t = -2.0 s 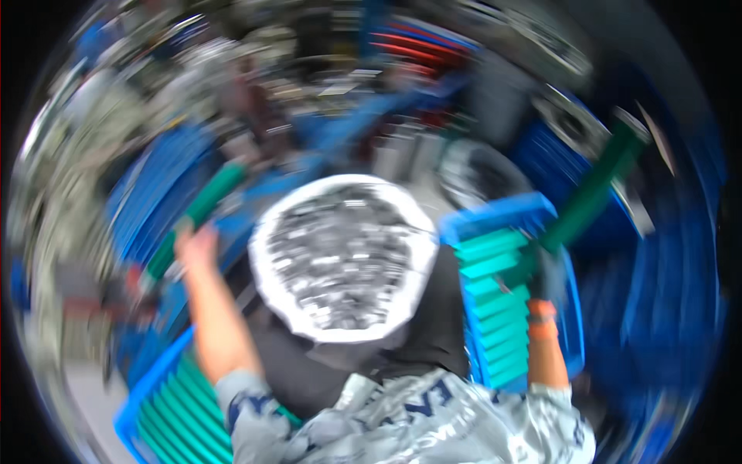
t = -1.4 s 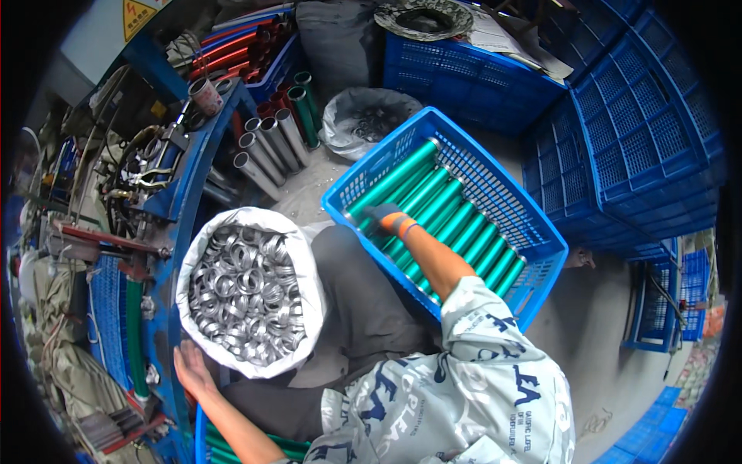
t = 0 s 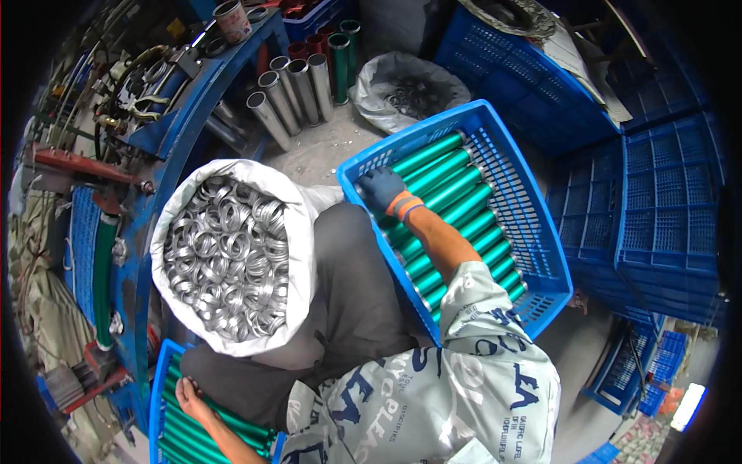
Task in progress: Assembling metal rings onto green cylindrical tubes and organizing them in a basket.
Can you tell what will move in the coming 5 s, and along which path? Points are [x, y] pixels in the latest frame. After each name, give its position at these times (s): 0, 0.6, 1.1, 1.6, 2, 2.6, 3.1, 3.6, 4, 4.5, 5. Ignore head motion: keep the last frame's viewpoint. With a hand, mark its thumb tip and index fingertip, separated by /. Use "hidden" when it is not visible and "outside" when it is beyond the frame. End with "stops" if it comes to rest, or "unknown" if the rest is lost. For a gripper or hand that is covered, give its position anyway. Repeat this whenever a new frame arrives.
green metal tube: hidden hidden hidden [178, 457] [168, 447] [195, 412] [204, 420] [210, 415] [176, 449] [194, 418] [196, 418]
silver metal ring: hidden hidden hidden hidden hidden [213, 321] [216, 340] [220, 340] [118, 458] outside outside
silver metal ring: hidden hidden hidden hidden hidden hidden [231, 395] [236, 383] [215, 336] [203, 384] [201, 372]
left hand: [185, 379]/[183, 376] [203, 385]/[202, 381] [197, 449]/[191, 459] [201, 461]/outside [180, 447]/[164, 453] [206, 435]/[178, 417] [214, 443]/[187, 423] [219, 434]/[191, 414] [181, 453]/[169, 428] [185, 444]/[181, 421] [190, 437]/[184, 416]
right hand: [366, 193]/[364, 183] [381, 178]/[380, 168] [246, 310]/[223, 291] [243, 285]/[228, 273] [260, 284]/[249, 276] [210, 342]/[191, 314] [221, 388]/[188, 341] [223, 380]/[198, 335] [227, 319]/[225, 319] [233, 394]/[201, 336] [223, 372]/[200, 336]

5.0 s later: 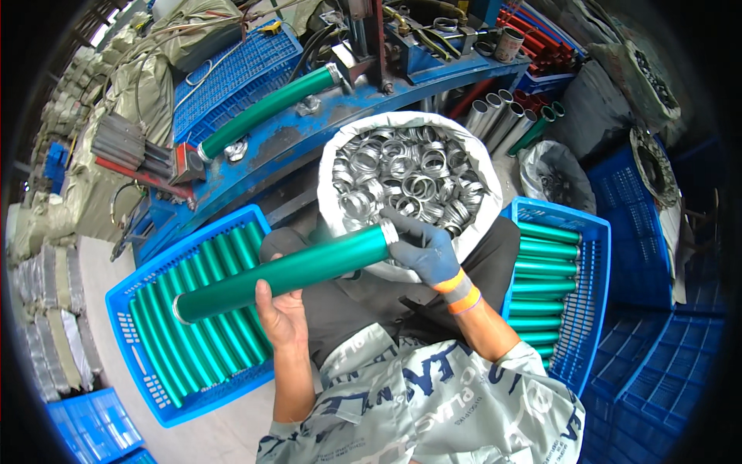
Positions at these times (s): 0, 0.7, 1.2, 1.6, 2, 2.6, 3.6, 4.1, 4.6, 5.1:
green metal tube: [265, 108] [249, 114] [217, 81] [561, 141] [552, 185] [545, 214] [562, 327] [523, 294] hidden hidden
green metal tube: [284, 274] [226, 272] [228, 266] [243, 109] [252, 112] stops
silver metal ring: [177, 309] [173, 322] [172, 317] [169, 157] [187, 160] [195, 160] stops
silver metal ring: [388, 235] [300, 217] [307, 213] [332, 69] [327, 75] [316, 73] stops
left hand: [257, 284]/[265, 264] [201, 294]/[216, 269] [219, 279]/[228, 265] [241, 104]/[246, 111] [248, 109]/[254, 119] outside outside outside outside [242, 296]/[226, 292]
right hand: [388, 254]/[382, 214] [256, 101]/[265, 66] [251, 84]/[242, 44] [525, 189]/[516, 157] [534, 230]/[521, 209] [538, 250]/[521, 237] [559, 318]/[554, 329] [503, 288]/[488, 298] [541, 249]/[539, 243] [390, 245]/[386, 214]

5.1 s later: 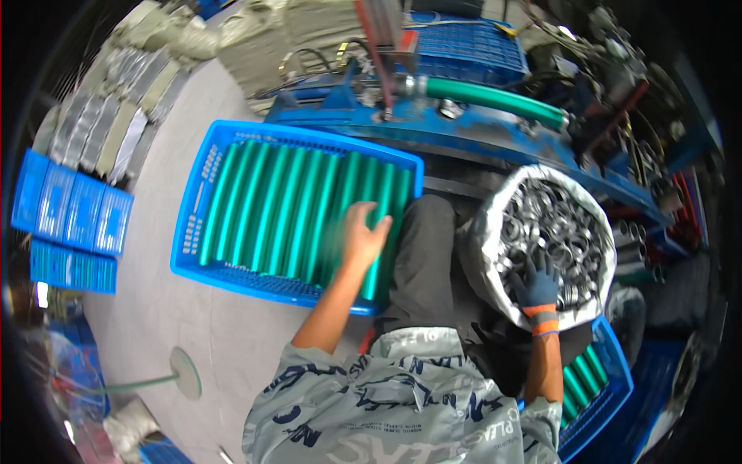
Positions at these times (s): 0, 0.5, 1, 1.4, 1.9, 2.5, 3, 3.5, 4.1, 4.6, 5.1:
green metal tube: [496, 99] [496, 99] [496, 99] [496, 99] [496, 99] [496, 99] [496, 99] [496, 99] [496, 99] [512, 91] [703, 251]
green metal tube: hidden [337, 221] [432, 234] [452, 268] [449, 270] [432, 263] [366, 230] [433, 234] [415, 212] [407, 202] [480, 96]
silver metal ring: [421, 86] [421, 86] [421, 86] [421, 86] [421, 86] [421, 86] [421, 86] [421, 86] [421, 86] [436, 79] hidden
silver metal ring: [566, 119] [566, 119] [566, 119] [566, 119] [566, 119] [566, 119] [566, 119] [566, 119] [566, 119] [591, 109] [608, 300]
silver metal ring: hidden hidden [537, 267] [549, 279] [537, 284] [503, 255] [264, 134] [309, 207] [315, 209] [304, 198] [396, 85]
silver metal ring: hidden hidden hidden hidden hidden hidden [532, 221] [543, 254] [532, 215] [525, 195] [573, 109]
left hand: [387, 219]/[374, 205] [359, 223]/[327, 212] [426, 259]/[429, 222] [441, 285]/[465, 253] [443, 285]/[464, 255] [427, 280]/[438, 249] [387, 241]/[390, 209] [414, 226]/[429, 220] [384, 206]/[406, 203] [384, 199]/[400, 194] [488, 85]/[483, 94]
right hand: [517, 277]/[532, 253] [531, 276]/[539, 267] [565, 277]/[549, 260] [579, 278]/[570, 259] [532, 294]/[554, 253] [532, 252]/[542, 217] [524, 233]/[525, 226] [538, 273]/[554, 234] [560, 169]/[556, 149] [544, 104]/[544, 76] [667, 290]/[674, 261]

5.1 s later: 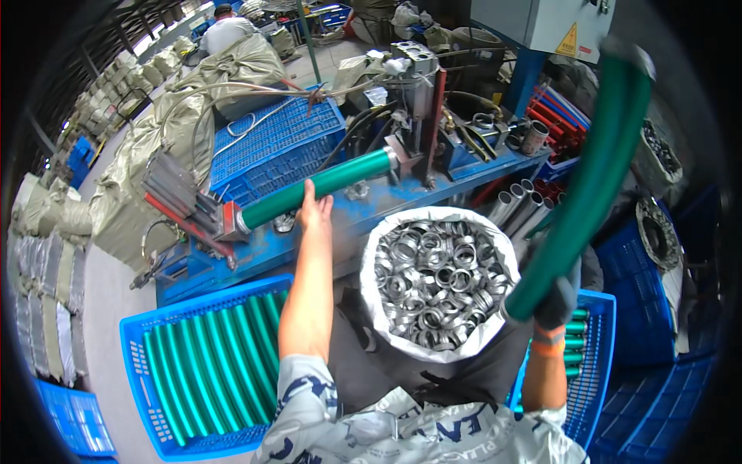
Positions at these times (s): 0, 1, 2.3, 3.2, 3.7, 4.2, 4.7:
green metal tube: [589, 200] [617, 357] hidden hidden hidden hidden hidden
green metal tube: hidden hidden hidden [274, 361] [356, 346] [378, 372] [373, 379]
silver metal ring: [509, 313] [544, 401] hidden hidden hidden hidden hidden
silver metal ring: [241, 219] hidden hidden [260, 206] stops
silver metal ring: [391, 158] hidden hidden hidden [408, 173] stops
silver metal ring: hidden hidden hidden hidden [474, 310] [460, 328] [453, 347]
left hand: [310, 181]/[313, 188] [352, 272]/[348, 267] [382, 336]/[376, 330] [290, 365]/[261, 359] [347, 377]/[330, 346] [361, 396]/[361, 367] [356, 400]/[361, 369]
right hand: [561, 277]/[560, 233] [574, 381]/[588, 365] [562, 349]/[559, 347] [435, 309]/[434, 299] [465, 318]/[468, 306] [479, 325]/[461, 317] [440, 362]/[448, 314]

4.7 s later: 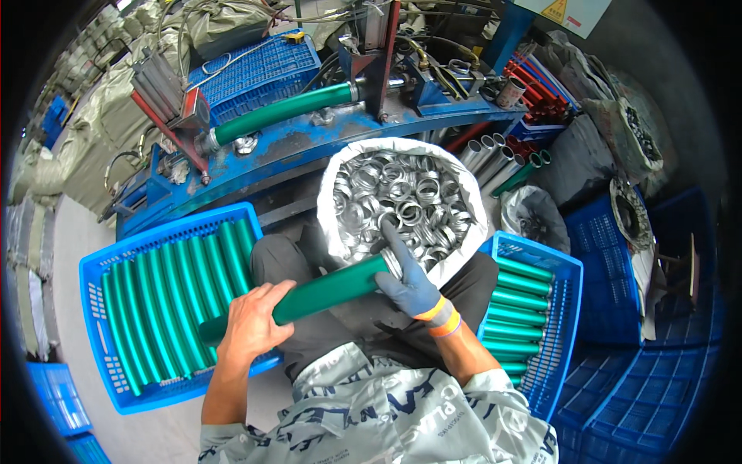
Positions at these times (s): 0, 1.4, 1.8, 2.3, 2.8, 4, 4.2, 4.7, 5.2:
green metal tube: [283, 110] [283, 110] [283, 110] [283, 110] [273, 116] [412, 236] [477, 230] [601, 284] [502, 392]
green metal tube: [305, 299] [291, 277] [281, 283] [272, 266] [201, 257] [276, 100] [281, 102] stops
silver metal ring: [213, 138] [213, 138] [213, 138] [213, 138] [208, 146] [332, 202] [437, 167] [671, 203] [552, 379]
silver metal ring: [354, 90] [354, 90] [354, 90] [354, 90] [340, 85] hidden hidden [514, 333] [456, 398]
silver metal ring: [392, 263] [202, 302] [178, 309] [178, 293] [133, 316] [200, 127] [206, 129] [215, 131] hidden
silver metal ring: hidden [393, 251] [387, 257] [371, 226] [259, 187] [352, 72] [354, 76] [360, 85] hidden
left hand: [287, 324]/[292, 285] [248, 282]/[264, 272] [250, 288]/[262, 274] [249, 277]/[261, 263] [183, 290]/[202, 271] [274, 98]/[277, 104] [279, 101]/[282, 109] [285, 105]/[293, 116] [270, 118]/[268, 127]
right hand: [377, 279]/[387, 226] [406, 249]/[389, 231] [389, 253]/[380, 219] [355, 239]/[368, 199] [276, 116]/[279, 87] [459, 254]/[451, 205] [503, 275]/[514, 231] [557, 309]/[575, 283] [508, 385]/[510, 398]

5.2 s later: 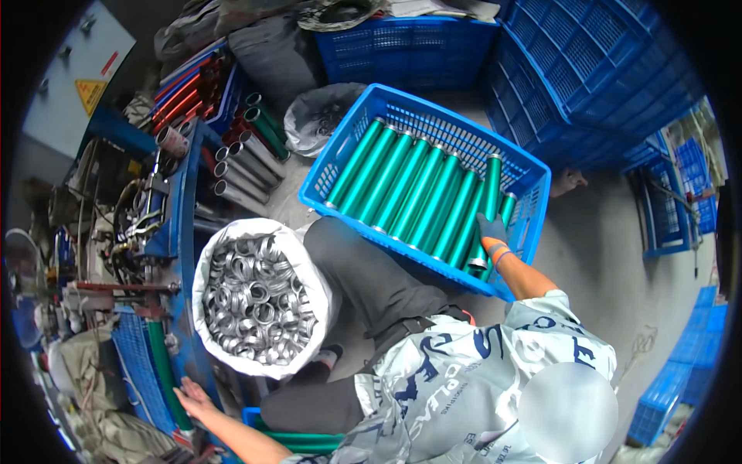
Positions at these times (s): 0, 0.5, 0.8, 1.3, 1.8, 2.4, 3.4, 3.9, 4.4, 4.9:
green metal tube: [488, 213] [458, 228] hidden hidden hidden hidden hidden hidden hidden hidden
green metal tube: [163, 377] [161, 393] [161, 393] [161, 393] [161, 393] [161, 393] [161, 393] [161, 393] [161, 393] [161, 400]
green metal tube: hidden hidden hidden [306, 444] [278, 430] [291, 430] outside [284, 440] [282, 447] outside
silver metal ring: hidden hidden hidden hidden [270, 332] [268, 358] outside outside outside outside
silver metal ring: hidden hidden hidden hidden hidden hidden [292, 344] [270, 366] [263, 375] [249, 414]
left hand: [173, 385]/[181, 384] outside [321, 455]/outside [310, 435]/[314, 452] [297, 444]/[268, 441] [307, 444]/[275, 432] outside/[254, 463] outside/[278, 454] outside/[275, 455] outside
right hand: [480, 214]/[497, 211] [434, 233]/[449, 229] [295, 256]/[285, 249] [310, 310]/[304, 295] [277, 330]/[266, 335] [282, 376]/[237, 346] [303, 349]/[294, 345] [282, 367]/[266, 366] [271, 379]/[252, 367] [160, 382]/[143, 382]

